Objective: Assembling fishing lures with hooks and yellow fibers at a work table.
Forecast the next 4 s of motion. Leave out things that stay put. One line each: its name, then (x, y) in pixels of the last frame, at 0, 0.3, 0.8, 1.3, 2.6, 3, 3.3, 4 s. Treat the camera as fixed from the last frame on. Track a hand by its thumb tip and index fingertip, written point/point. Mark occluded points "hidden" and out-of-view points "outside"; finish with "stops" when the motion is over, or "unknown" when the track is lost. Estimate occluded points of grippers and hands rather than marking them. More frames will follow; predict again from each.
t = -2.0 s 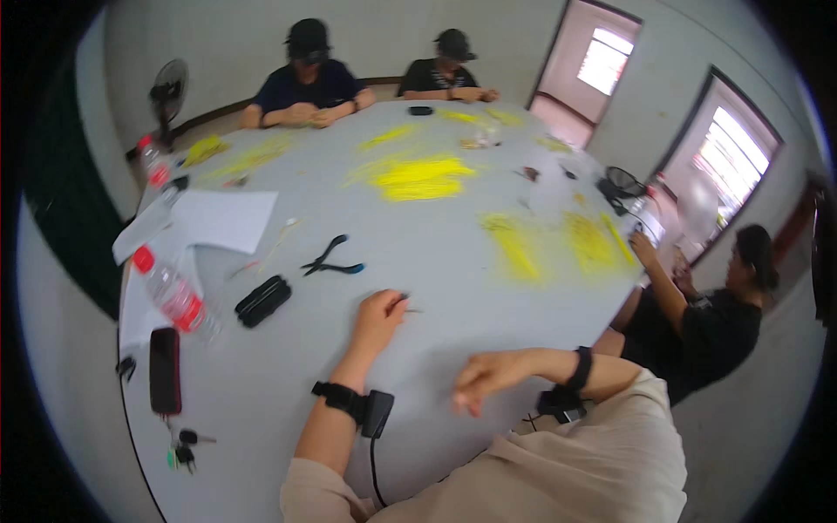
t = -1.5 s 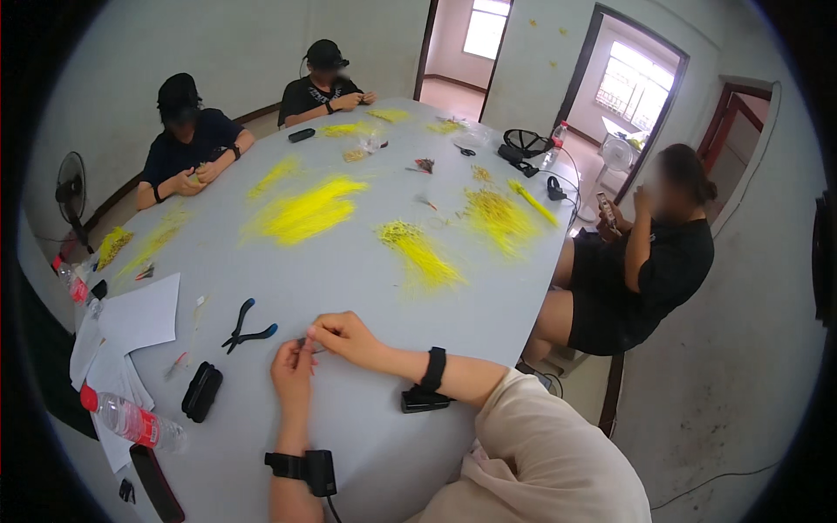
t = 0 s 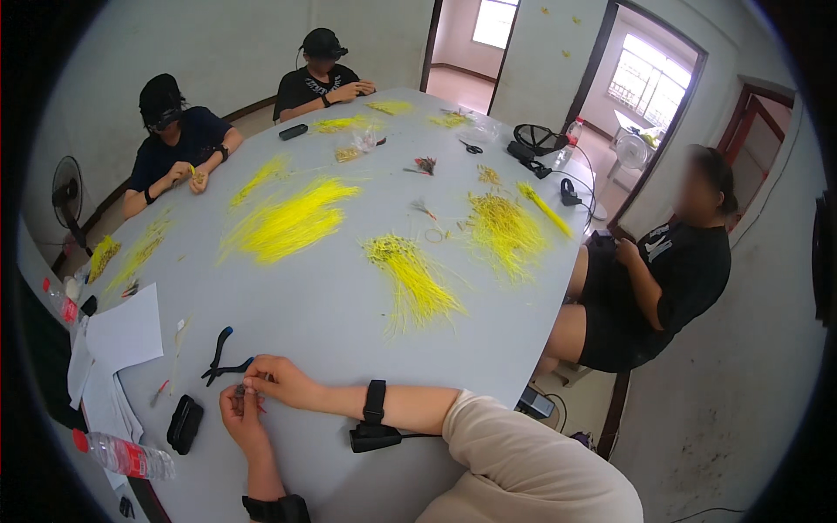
right hand: (250, 381)/(253, 383) (254, 385)/(253, 384) (259, 377)/(259, 379) (257, 380)/(255, 379) (258, 378)/(259, 380) (258, 381)/(259, 381) (263, 385)/(263, 386) (332, 222)/(339, 222)

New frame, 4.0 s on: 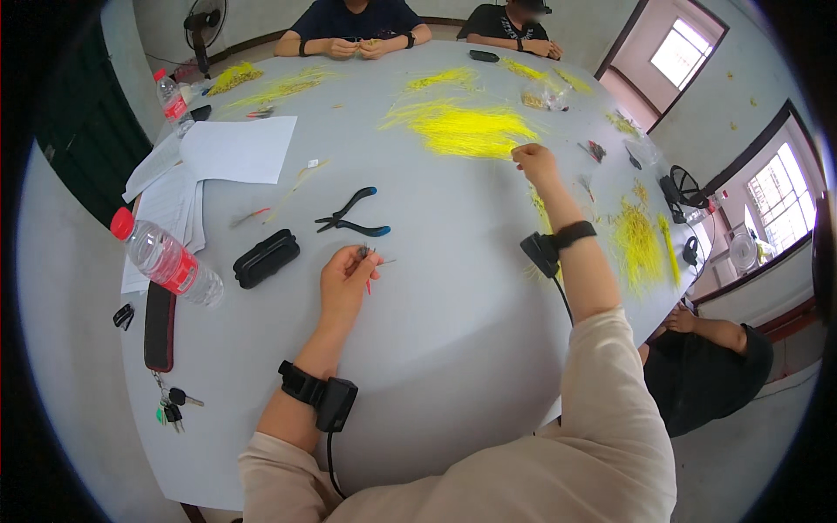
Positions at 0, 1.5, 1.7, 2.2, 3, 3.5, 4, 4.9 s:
bundle of metal hooks with red tie: (364, 255) (347, 245) (347, 245) (355, 246) (373, 255) stops
thin yellow fiber strand: hidden (494, 337) (474, 337) (428, 336) (402, 262) hidden hidden hidden
left hand: (374, 256)/(373, 255) (358, 245)/(358, 244) (358, 244)/(358, 243) (365, 245)/(366, 243) (382, 258)/(382, 256) stops
right hand: (514, 151)/(517, 154) (537, 344)/(538, 339) (520, 347)/(515, 336) (445, 334)/(442, 327) (400, 246)/(398, 244) (399, 252)/(397, 250) (398, 255)/(397, 253) (395, 255)/(392, 256)

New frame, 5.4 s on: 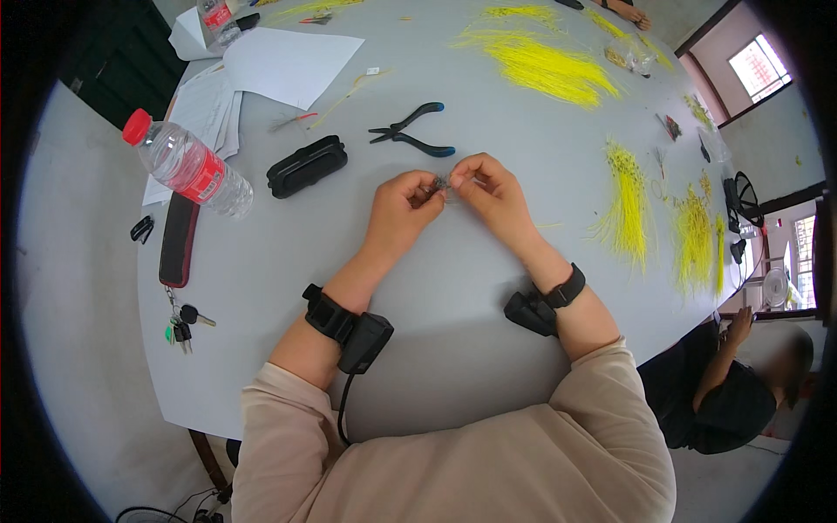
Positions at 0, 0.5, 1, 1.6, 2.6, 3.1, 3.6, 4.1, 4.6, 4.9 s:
bundle of metal hooks with red tie: (439, 184) (437, 181) (439, 183) (444, 184) (466, 202) (468, 204) (460, 202) (463, 204) (467, 210) (464, 213)
thin yellow fiber strand: (539, 226) (542, 233) (542, 234) (459, 188) (484, 203) (489, 206) (477, 208) (483, 211) (490, 216) (499, 219)
left hand: (441, 196)/(440, 189) (439, 193)/(437, 185) (441, 193)/(437, 188) (444, 194)/(439, 192) (464, 211)/(459, 210) (464, 214)/(459, 213) (459, 210)/(450, 209) (457, 212)/(454, 212) (462, 217)/(458, 218) (465, 221)/(453, 221)
right hand: (458, 181)/(456, 176) (451, 189)/(451, 173) (453, 186)/(450, 182) (464, 191)/(471, 184) (495, 210)/(498, 203) (499, 213)/(502, 206) (485, 217)/(484, 207) (494, 218)/(501, 211) (505, 228)/(515, 222) (531, 226)/(541, 222)

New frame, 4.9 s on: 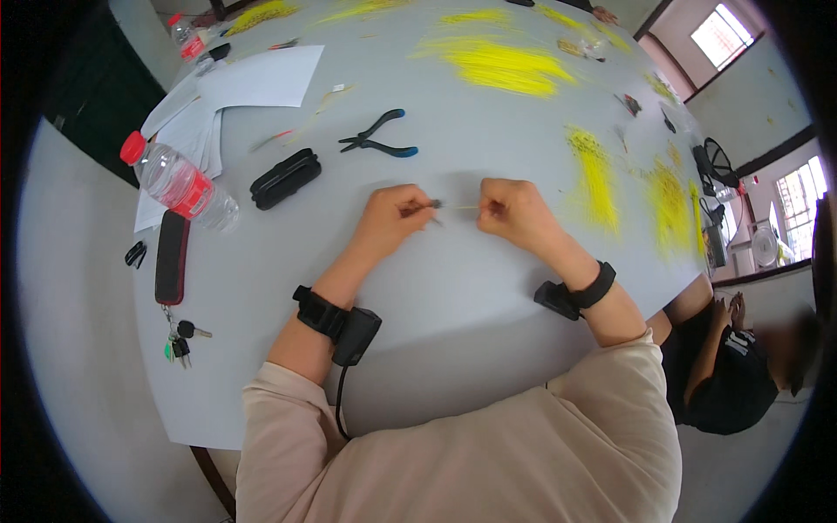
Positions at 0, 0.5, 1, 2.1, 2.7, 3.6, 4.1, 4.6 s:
bundle of metal hooks with red tie: (433, 205) (427, 197) (423, 189) (418, 187) (414, 183) stops
thin yellow fiber strand: (466, 207) (588, 155) hidden hidden hidden hidden hidden hidden
left hand: (434, 212)/(423, 214) (430, 207)/(424, 211) (426, 199)/(426, 198) (424, 194)/(421, 189) (422, 190)/(421, 185) stops
right hand: (497, 209)/(506, 204) (594, 151)/(597, 154) (546, 187)/(543, 179) (437, 186)/(432, 189) (433, 190)/(431, 195) (434, 188)/(438, 179) (431, 199)/(433, 202) (554, 84)/(551, 86)

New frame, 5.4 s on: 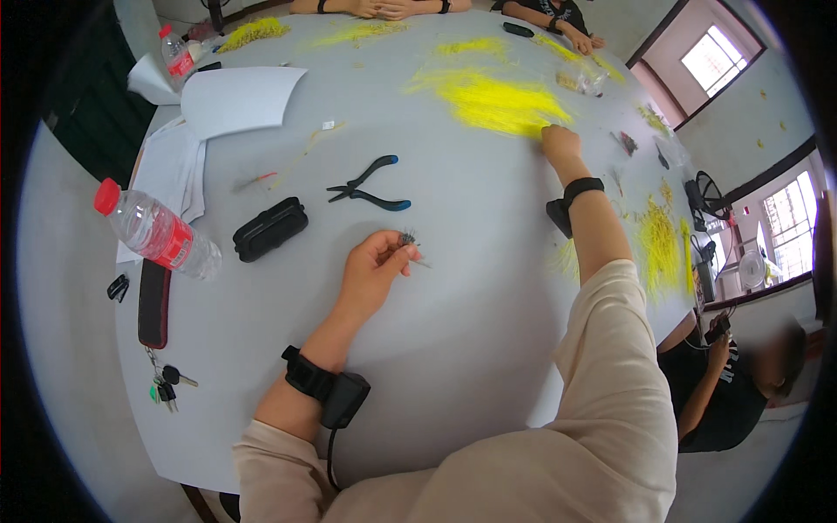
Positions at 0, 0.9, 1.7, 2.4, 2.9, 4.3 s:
bundle of metal hooks with red tie: (407, 241) (388, 226) (393, 226) (398, 229) (404, 233) (409, 240)
thin yellow fiber strand: hidden (572, 332) (470, 344) (469, 303) (431, 302) (417, 309)
left hand: (412, 246)/(412, 248) (396, 229)/(400, 232) (400, 229)/(403, 231) (405, 234)/(407, 233) (410, 240)/(411, 240) (416, 248)/(417, 249)
right hand: (550, 140)/(550, 137) (607, 345)/(600, 336) (482, 283)/(483, 271) (450, 253)/(450, 251) (434, 239)/(429, 232) (430, 249)/(425, 241)

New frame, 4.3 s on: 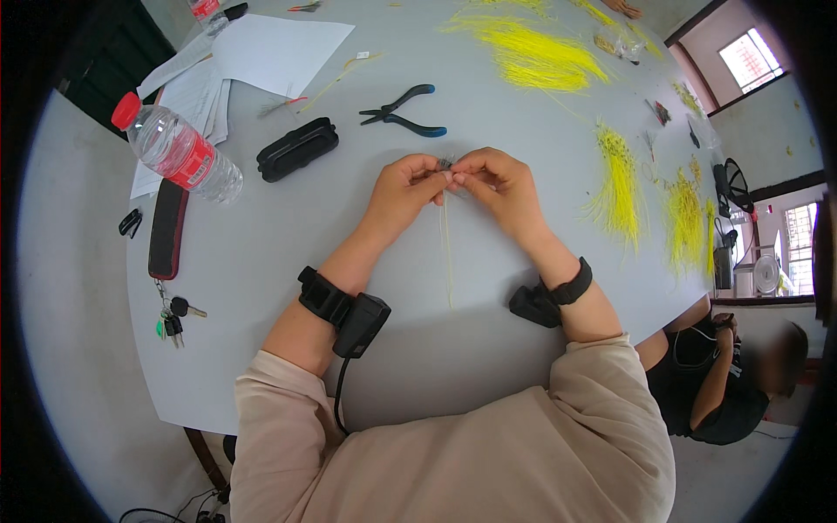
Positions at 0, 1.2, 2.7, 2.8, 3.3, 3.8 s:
thin yellow fiber strand: (446, 238) (477, 187) hidden hidden hidden hidden
left hand: (450, 175)/(451, 176) (452, 185)/(452, 186) (436, 169)/(432, 172) (439, 169)/(435, 173) stops
right hand: (464, 177)/(460, 169) (478, 187)/(489, 167) (632, 152)/(637, 142) (637, 150)/(640, 139) (461, 163)/(458, 162) (458, 167)/(455, 168)

